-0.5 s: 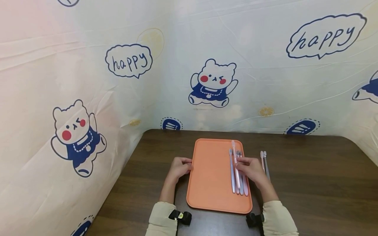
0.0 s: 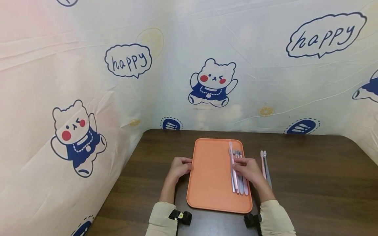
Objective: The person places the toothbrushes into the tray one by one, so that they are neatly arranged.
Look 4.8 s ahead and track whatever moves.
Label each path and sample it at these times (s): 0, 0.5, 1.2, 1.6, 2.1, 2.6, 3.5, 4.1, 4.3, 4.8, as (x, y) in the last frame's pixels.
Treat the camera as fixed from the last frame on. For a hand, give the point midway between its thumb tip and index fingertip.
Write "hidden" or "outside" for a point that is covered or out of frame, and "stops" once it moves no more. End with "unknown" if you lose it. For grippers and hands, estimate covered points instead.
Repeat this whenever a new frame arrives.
slim pink toothbrush: (233, 165) (232, 166) (230, 166) (222, 168) stops
right hand: (228, 164) (227, 165) (226, 164) (227, 164) (231, 161) (233, 158) (245, 157) (255, 159) (258, 161) (265, 164)

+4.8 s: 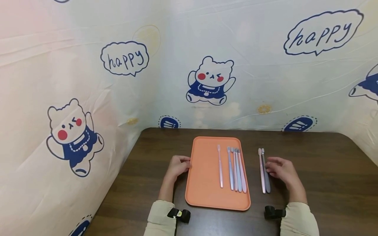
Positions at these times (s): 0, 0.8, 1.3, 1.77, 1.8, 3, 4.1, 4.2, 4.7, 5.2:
gray toothbrush: (266, 170) (265, 171) (265, 170) (266, 169) (266, 169) (262, 161) (257, 158) (257, 158) (256, 158) (252, 158)
right hand: (263, 162) (262, 172) (261, 171) (262, 169) (262, 168) (258, 161) (251, 158) (251, 158) (249, 158) (246, 158)

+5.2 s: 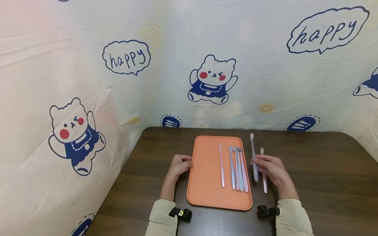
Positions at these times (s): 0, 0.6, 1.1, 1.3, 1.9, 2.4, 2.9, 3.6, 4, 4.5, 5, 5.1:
gray toothbrush: (254, 157) (247, 158) (244, 158) (240, 158) (233, 160) (229, 163) (228, 164) stops
right hand: (248, 158) (242, 158) (238, 158) (236, 158) (229, 159) (224, 162) (223, 163) (223, 163) (226, 160) (235, 156) (245, 156) (247, 156)

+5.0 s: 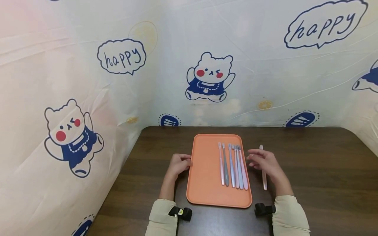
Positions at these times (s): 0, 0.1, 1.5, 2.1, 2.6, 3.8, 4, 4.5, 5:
pink toothbrush: (263, 170) (263, 170) (262, 169) (264, 169) (266, 170) (259, 165) (257, 163) (251, 163) (246, 162)
right hand: (244, 153) (245, 154) (259, 165) (258, 167) (258, 168) (253, 162) (251, 160) (247, 159) (244, 158)

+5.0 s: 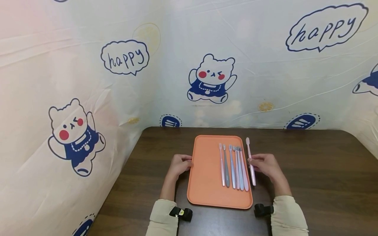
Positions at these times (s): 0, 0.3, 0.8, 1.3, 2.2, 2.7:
pink toothbrush: (250, 161) (248, 160) (245, 160) (238, 161) (232, 163) (232, 164)
right hand: (245, 159) (242, 159) (239, 158) (233, 160) (227, 161) (226, 161)

